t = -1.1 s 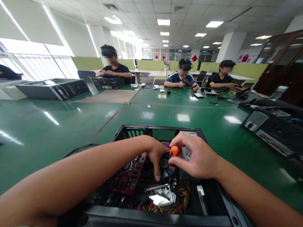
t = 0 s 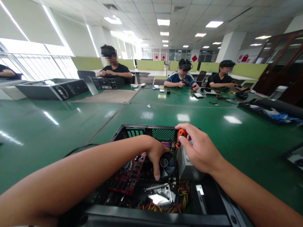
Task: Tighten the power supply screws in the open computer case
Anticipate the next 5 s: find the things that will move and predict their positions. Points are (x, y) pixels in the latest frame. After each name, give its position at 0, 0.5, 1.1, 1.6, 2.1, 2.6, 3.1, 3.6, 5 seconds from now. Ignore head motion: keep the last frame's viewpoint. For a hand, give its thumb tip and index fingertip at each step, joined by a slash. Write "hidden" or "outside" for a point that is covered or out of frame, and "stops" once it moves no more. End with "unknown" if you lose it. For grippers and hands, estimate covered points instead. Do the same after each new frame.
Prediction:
orange-handled screwdriver: (180, 139) (179, 139) (178, 140) (178, 139) (178, 139) (173, 155) (173, 157) (176, 145) (179, 137)
left hand: (154, 176)/(170, 157) (155, 178)/(170, 156) (155, 174)/(170, 154) (157, 174)/(170, 155) (155, 176)/(170, 157) (155, 179)/(171, 170) (156, 179)/(171, 170) (155, 178)/(171, 162) (156, 174)/(170, 155)
right hand: (183, 139)/(176, 130) (181, 140)/(174, 132) (181, 139)/(173, 132) (177, 142)/(174, 135) (182, 142)/(172, 131) (176, 156)/(165, 146) (171, 166)/(169, 154) (180, 146)/(172, 134) (179, 138)/(175, 128)

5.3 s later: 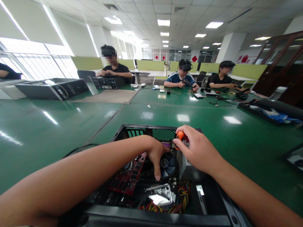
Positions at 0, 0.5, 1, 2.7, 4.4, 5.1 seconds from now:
orange-handled screwdriver: (180, 138) (180, 139) (179, 141) (173, 154) (173, 135) (177, 135)
left hand: (157, 174)/(170, 154) (157, 175)/(171, 155) (155, 177)/(171, 157) (157, 180)/(172, 167) (155, 173)/(170, 156) (155, 173)/(171, 154)
right hand: (178, 141)/(177, 136) (177, 141)/(176, 138) (182, 141)/(174, 131) (177, 152)/(168, 146) (170, 137)/(166, 129) (171, 136)/(168, 129)

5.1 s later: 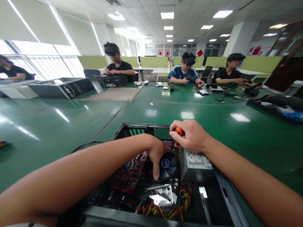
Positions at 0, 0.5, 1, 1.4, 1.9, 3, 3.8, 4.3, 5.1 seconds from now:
orange-handled screwdriver: (178, 135) (179, 134) (178, 143) (172, 156) (173, 157) (169, 160) (180, 138) (179, 138) (178, 140)
left hand: (155, 174)/(172, 154) (155, 175)/(172, 155) (156, 182)/(171, 167) (156, 182)/(169, 171) (156, 183)/(168, 171) (155, 182)/(167, 175) (155, 177)/(170, 157) (156, 181)/(171, 154) (156, 183)/(171, 155)
right hand: (172, 136)/(169, 128) (171, 133)/(169, 125) (177, 143)/(172, 136) (172, 160)/(166, 152) (171, 161)/(166, 155) (173, 165)/(162, 153) (182, 139)/(175, 130) (181, 140)/(173, 131) (177, 141)/(173, 134)

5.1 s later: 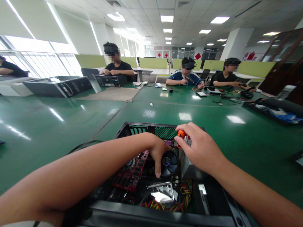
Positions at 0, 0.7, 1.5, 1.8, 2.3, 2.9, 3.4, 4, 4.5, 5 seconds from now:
orange-handled screwdriver: (180, 137) (180, 137) (175, 152) (175, 152) (175, 155) (176, 157) (176, 156) (184, 134) (182, 136) (181, 137)
left hand: (159, 179)/(172, 154) (158, 179)/(172, 155) (158, 177)/(171, 168) (159, 179)/(171, 166) (160, 180)/(168, 170) (159, 180)/(167, 170) (159, 179)/(168, 169) (157, 176)/(173, 157) stops
right hand: (179, 139)/(176, 131) (181, 139)/(175, 131) (174, 155)/(167, 145) (173, 156)/(167, 146) (173, 159)/(168, 150) (170, 165)/(169, 154) (177, 160)/(168, 151) (183, 135)/(180, 127) (180, 137)/(177, 130) (179, 138)/(176, 133)

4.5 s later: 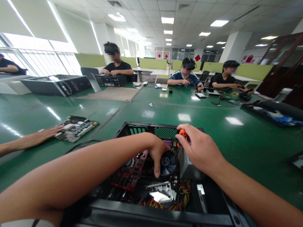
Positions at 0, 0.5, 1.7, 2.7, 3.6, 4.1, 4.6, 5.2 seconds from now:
orange-handled screwdriver: (182, 136) (181, 137) (183, 136) (172, 158) (184, 144) (185, 135) (184, 135) (178, 138)
left hand: (157, 173)/(171, 155) (157, 173)/(171, 158) (157, 177)/(172, 160) (158, 179)/(168, 169) (159, 180)/(171, 164) (165, 182)/(176, 149) (162, 181)/(174, 148) (163, 181)/(174, 151)
right hand: (180, 137)/(177, 131) (179, 138)/(176, 133) (188, 138)/(178, 128) (175, 159)/(166, 151) (181, 147)/(177, 139) (185, 135)/(184, 131) (182, 135)/(182, 132) (178, 140)/(173, 131)

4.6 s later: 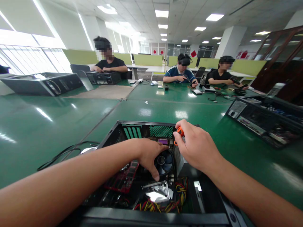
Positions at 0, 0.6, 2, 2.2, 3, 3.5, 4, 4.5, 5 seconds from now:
orange-handled screwdriver: (179, 134) (173, 137) (178, 135) (179, 133) (176, 134) (174, 151) (171, 154) stops
left hand: (157, 183)/(170, 147) (158, 183)/(170, 150) (156, 184)/(169, 152) (157, 184)/(169, 151) (152, 185)/(170, 148) (152, 182)/(172, 150) (153, 181)/(173, 152) (153, 181)/(171, 155) (153, 182)/(168, 160)
right hand: (177, 134)/(177, 130) (173, 139)/(168, 130) (174, 136)/(173, 128) (174, 135)/(172, 125) (174, 136)/(172, 128) (174, 151)/(165, 143) (171, 155)/(162, 146) (174, 158)/(162, 145) (168, 164)/(164, 148)

